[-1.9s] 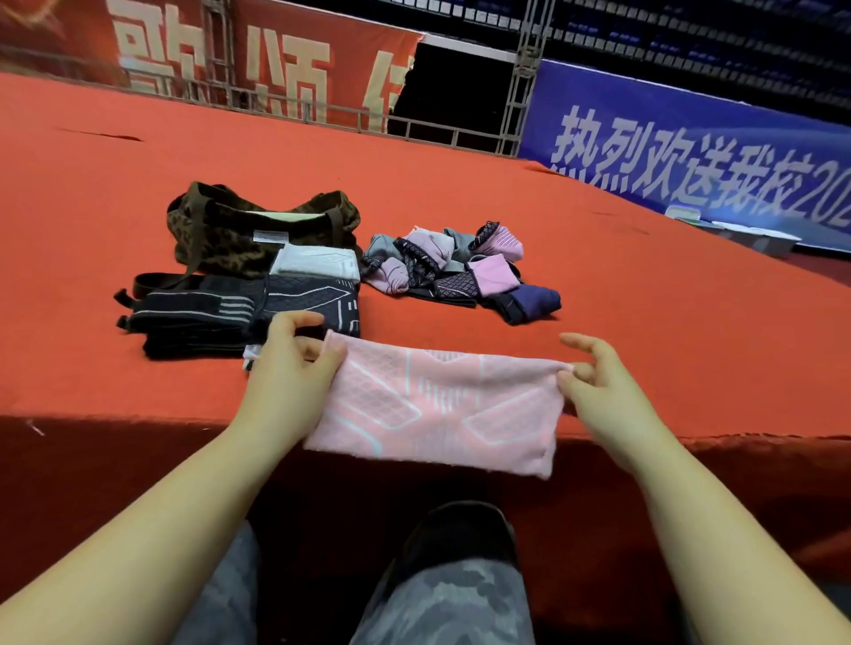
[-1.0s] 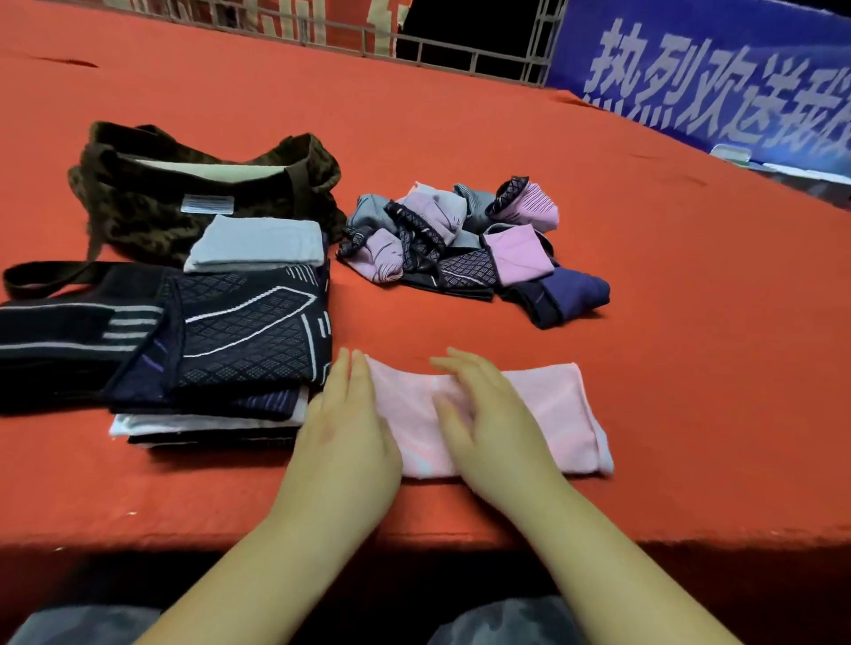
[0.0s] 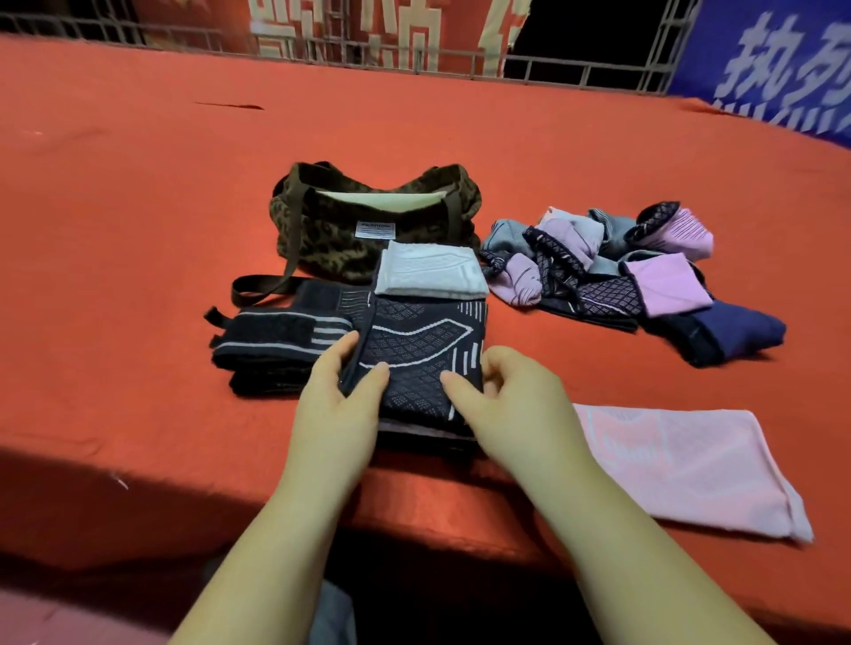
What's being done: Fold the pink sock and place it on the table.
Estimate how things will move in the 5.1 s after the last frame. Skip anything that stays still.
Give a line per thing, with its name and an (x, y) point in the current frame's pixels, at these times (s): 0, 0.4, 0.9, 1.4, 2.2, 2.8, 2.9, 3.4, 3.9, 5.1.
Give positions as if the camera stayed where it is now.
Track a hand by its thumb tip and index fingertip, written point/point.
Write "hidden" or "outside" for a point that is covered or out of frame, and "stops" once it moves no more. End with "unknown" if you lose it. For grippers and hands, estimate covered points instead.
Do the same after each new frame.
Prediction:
pink patterned sock: (672, 468) (672, 468) (712, 467) (625, 453) (662, 445) (672, 473) (669, 474) (688, 433) (724, 473) (696, 457)
left hand: (391, 354)/(369, 326) (376, 356)/(363, 308) (588, 460)/(609, 424) (598, 511)/(593, 498) (634, 447)/(625, 395) (533, 465)/(587, 433) (541, 470)/(592, 437) (671, 447)/(646, 380) (737, 499)/(704, 425) (677, 413)/(736, 433)
right hand: (444, 368)/(490, 393) (432, 370)/(441, 317) (596, 440)/(596, 391) (788, 528)/(795, 528) (646, 447)/(615, 410) (574, 524)/(567, 429) (569, 498)/(548, 418) (721, 467)/(783, 399) (806, 534)/(786, 466) (736, 455)/(752, 423)

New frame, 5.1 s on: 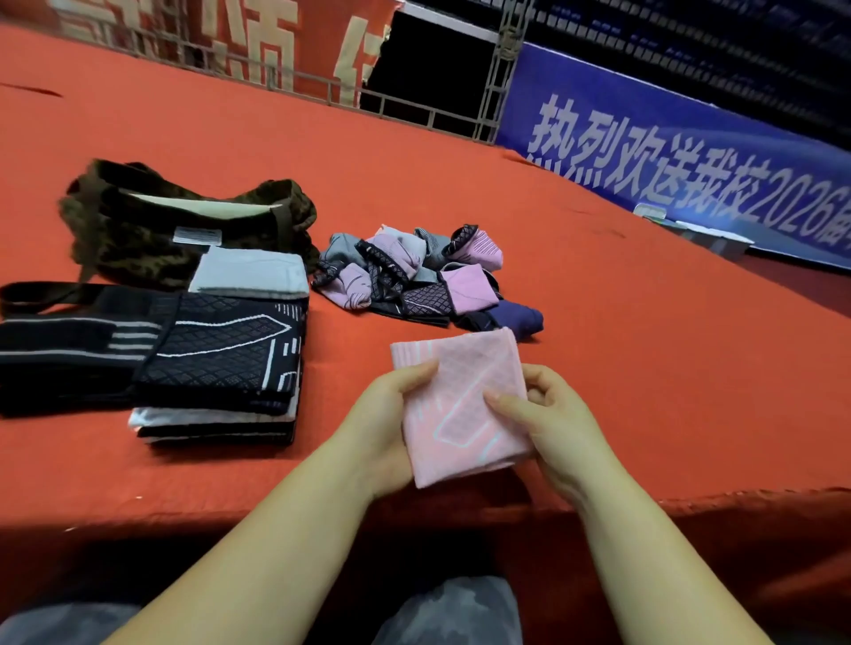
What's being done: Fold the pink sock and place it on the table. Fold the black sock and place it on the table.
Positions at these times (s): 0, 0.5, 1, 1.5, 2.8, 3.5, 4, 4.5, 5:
pink patterned sock: (461, 406) (370, 412) (261, 542) (233, 320) (246, 265) (260, 260) stops
black sock with pink pattern: (392, 262) (392, 262) (392, 262) (392, 262) (392, 262) (392, 262) (382, 264) (394, 241) (366, 288)
left hand: (439, 371)/(477, 381) (324, 376)/(359, 367) (256, 436)/(249, 451) (195, 284)/(208, 295) (237, 284)/(240, 255) (328, 238)/(327, 241) (362, 257)/(375, 236) (386, 203)/(388, 211) (366, 207)/(384, 223)
right hand: (483, 399)/(494, 375) (416, 389)/(402, 371) (281, 426)/(292, 433) (275, 326)/(279, 316) (266, 282)/(267, 256) (357, 273)/(361, 250) (388, 265)/(401, 250) (414, 210)/(415, 224) (372, 207)/(370, 202)

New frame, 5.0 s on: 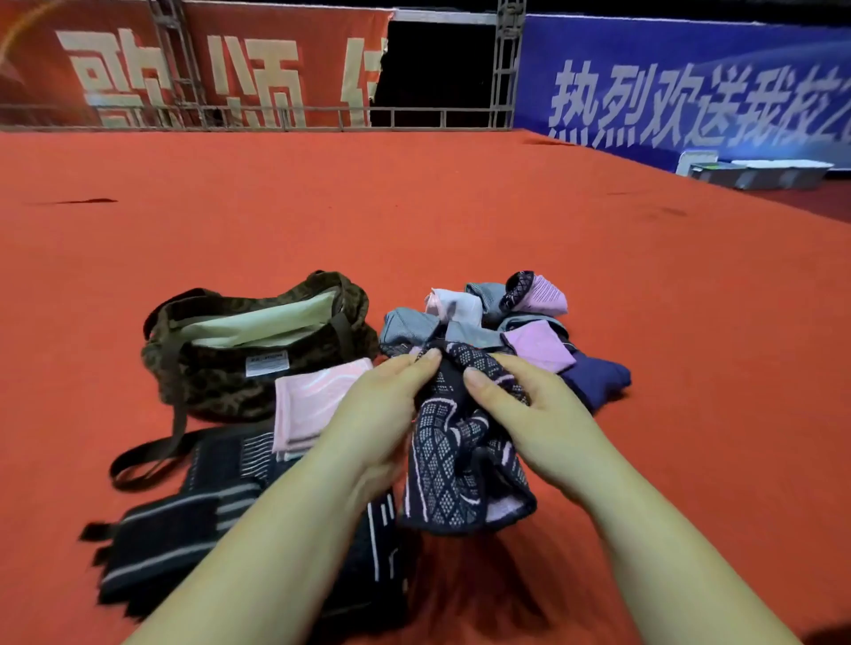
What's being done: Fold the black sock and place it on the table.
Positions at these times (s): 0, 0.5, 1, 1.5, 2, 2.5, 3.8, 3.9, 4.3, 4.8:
black sock with pink pattern: (459, 446) (454, 486) (448, 463) (450, 483) (481, 442) (502, 430) (527, 435) (534, 442) (552, 532) (553, 543)
left hand: (444, 359)/(463, 365) (452, 475)/(447, 480) (389, 452)/(414, 455) (410, 468)/(432, 478) (434, 428)/(459, 436) (435, 435)/(446, 397) (383, 388)/(390, 397) (398, 384)/(402, 392) (473, 530)/(452, 461) (462, 568)/(449, 517)
right hand: (457, 375)/(448, 355) (434, 418)/(458, 392) (568, 381)/(566, 440) (550, 390)/(527, 429) (565, 424)/(560, 432) (619, 411)/(614, 428) (675, 412)/(696, 384) (679, 409)/(700, 382) (623, 467)/(629, 435) (636, 539)/(661, 553)

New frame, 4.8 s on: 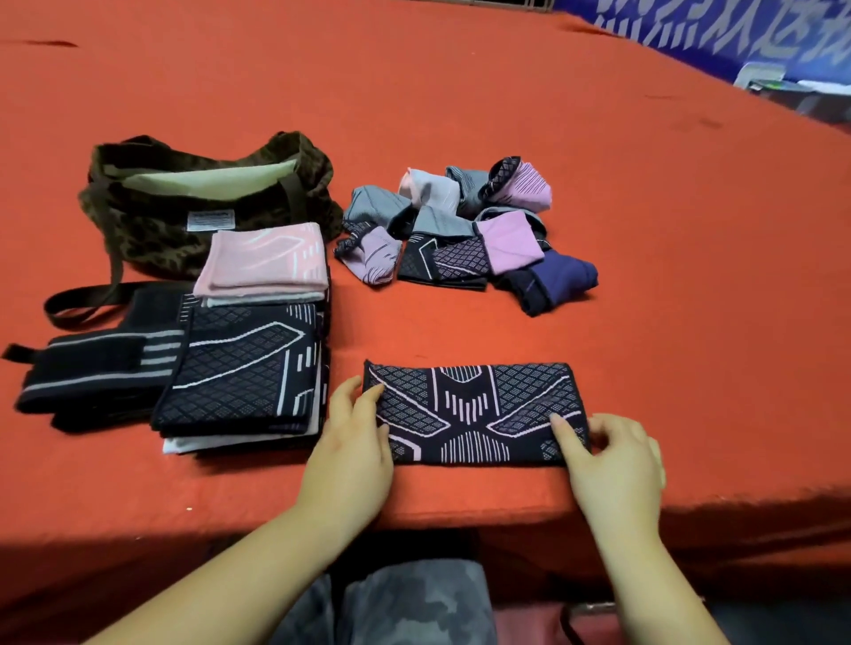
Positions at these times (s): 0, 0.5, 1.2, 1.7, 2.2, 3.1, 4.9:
black sock with pink pattern: (475, 414) (471, 415) (482, 416) (502, 413) (533, 413) (519, 413) (276, 270)
left hand: (380, 424)/(377, 381) (398, 430)/(394, 379) (379, 430)/(413, 382) (394, 382)/(399, 341) (525, 417)/(508, 357) (496, 397)/(460, 368) (173, 250)/(210, 238)
right hand: (555, 417)/(576, 432) (544, 407)/(555, 391) (430, 456)/(453, 378) (436, 394)/(435, 384) (571, 443)/(582, 384) (534, 426)/(542, 373) (276, 271)/(280, 261)

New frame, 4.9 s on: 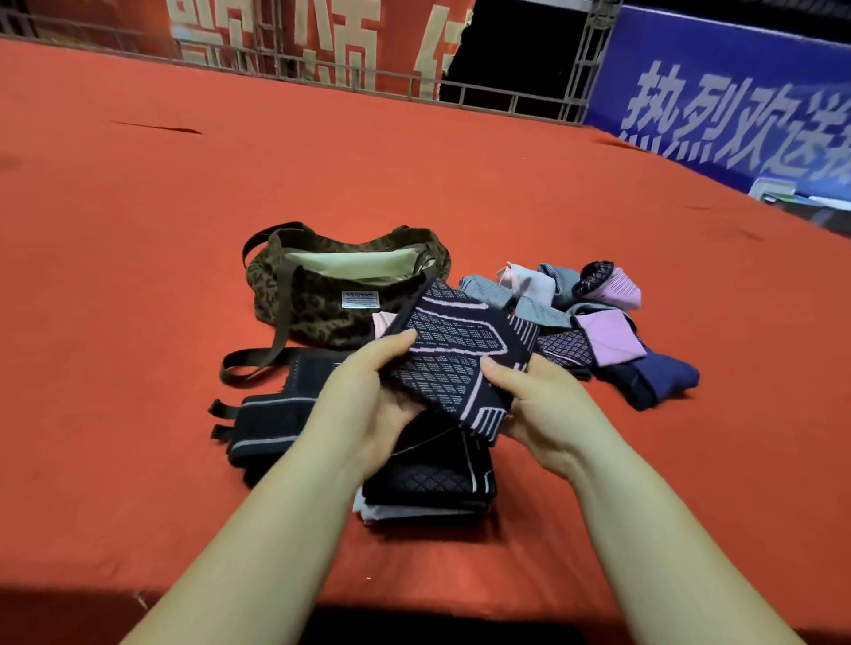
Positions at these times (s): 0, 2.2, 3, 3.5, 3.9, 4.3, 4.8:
black sock with pink pattern: (459, 356) (403, 422) stops
black sock with pink lining: (596, 340) (596, 340) (602, 334) (640, 342) (654, 384) (675, 447) (652, 459)
left hand: (418, 341)/(435, 331) (574, 373)/(568, 356) (598, 346)/(585, 343) (600, 337)/(611, 353) unknown
right hand: (473, 360)/(465, 350) (596, 383)/(597, 357) (604, 355)/(612, 334) (655, 354)/(677, 326) unknown

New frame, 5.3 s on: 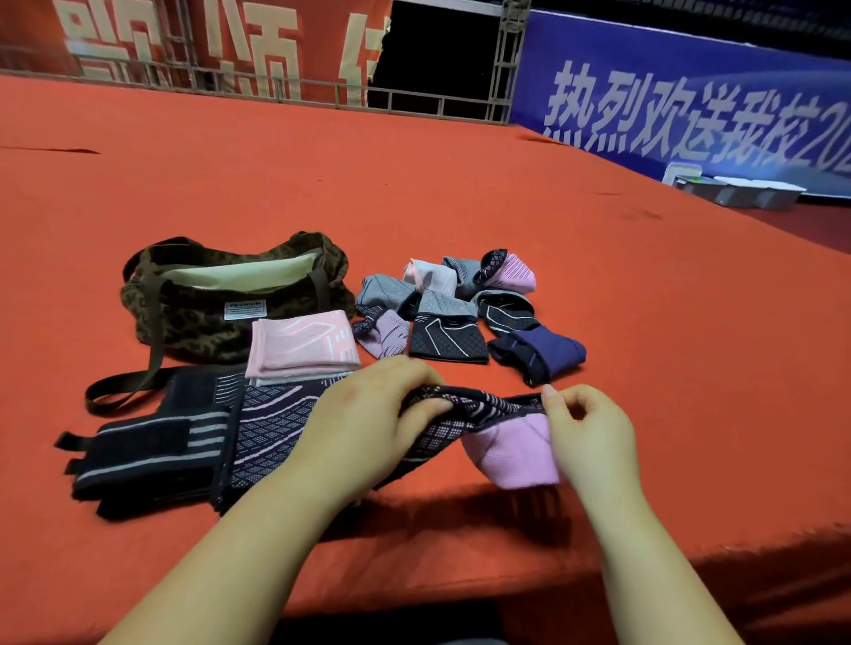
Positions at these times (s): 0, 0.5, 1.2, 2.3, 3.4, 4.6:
black sock with pink lining: (479, 428) (469, 406) (505, 453) (485, 469) (480, 488) (488, 599)
left hand: (456, 394)/(446, 391) (408, 376)/(402, 377) (467, 460)/(468, 433) (484, 414)/(495, 420) (493, 405)/(490, 359) (466, 408)/(460, 401)
right hand: (545, 384)/(552, 412) (612, 383)/(609, 409) (521, 468)/(538, 460) (507, 433)/(515, 422) (568, 364)/(556, 390) (505, 406)/(514, 446)

